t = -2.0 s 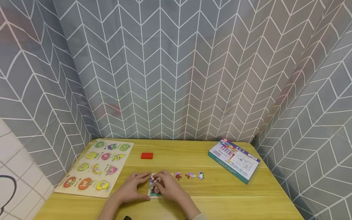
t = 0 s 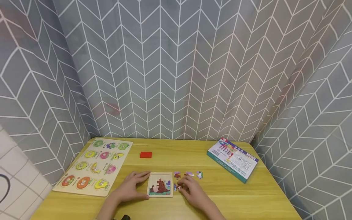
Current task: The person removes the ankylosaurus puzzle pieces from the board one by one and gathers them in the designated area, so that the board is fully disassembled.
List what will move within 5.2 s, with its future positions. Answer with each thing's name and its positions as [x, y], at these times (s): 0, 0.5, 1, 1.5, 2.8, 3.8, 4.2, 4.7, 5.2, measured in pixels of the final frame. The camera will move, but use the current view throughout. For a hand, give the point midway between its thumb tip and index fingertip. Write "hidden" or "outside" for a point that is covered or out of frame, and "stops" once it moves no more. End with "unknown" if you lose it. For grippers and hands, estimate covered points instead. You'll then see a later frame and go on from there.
right hand: [176, 188] [176, 187] [176, 188] [175, 186] [162, 174] [158, 183] stops

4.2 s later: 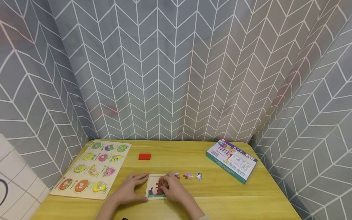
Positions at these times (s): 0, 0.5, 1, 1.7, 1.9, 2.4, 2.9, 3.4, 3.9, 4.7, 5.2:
dark red-brown jigsaw piece: [159, 185] [159, 185] [159, 184] [159, 184] [159, 184] [159, 184] [159, 184] [159, 183] [159, 183] [157, 179] [162, 176]
right hand: [157, 185] [157, 185] [158, 185] [156, 185] [156, 186] [156, 186] [157, 185] [157, 185] [157, 185] [155, 179] [159, 177]

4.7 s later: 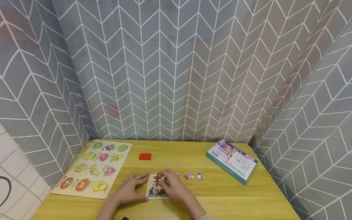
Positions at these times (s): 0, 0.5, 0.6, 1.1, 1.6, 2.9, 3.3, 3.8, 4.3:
dark red-brown jigsaw piece: [158, 179] [162, 176] [164, 176] [174, 178] [182, 177] [189, 187] stops
right hand: [155, 179] [160, 176] [162, 176] [172, 177] [181, 177] [188, 189] stops

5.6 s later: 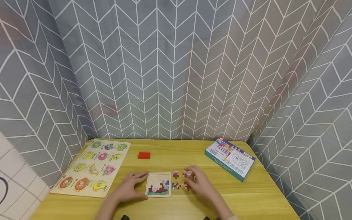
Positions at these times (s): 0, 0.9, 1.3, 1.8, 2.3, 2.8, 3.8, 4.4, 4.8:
blue jigsaw piece with brown tail tip: [166, 183] [166, 183] [166, 183] [166, 183] [166, 182] [166, 182] [165, 182] [166, 180] [171, 179]
right hand: [183, 175] [164, 176] [161, 184] [161, 186] [161, 186] [162, 186] [164, 184] [166, 180] [171, 179]

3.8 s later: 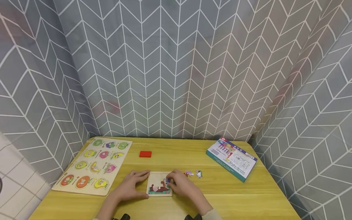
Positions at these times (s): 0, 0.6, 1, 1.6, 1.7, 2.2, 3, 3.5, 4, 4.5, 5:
blue jigsaw piece with brown tail tip: [166, 181] [167, 179] [173, 178] [191, 174] [195, 175] [204, 183] stops
right hand: [165, 183] [167, 179] [172, 178] [190, 177] [195, 177] [205, 185] stops

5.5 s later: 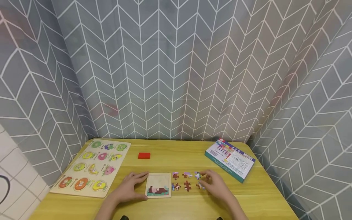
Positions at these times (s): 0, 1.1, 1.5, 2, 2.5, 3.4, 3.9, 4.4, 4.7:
right hand: [197, 179] [155, 177] [148, 185] [149, 190] stops

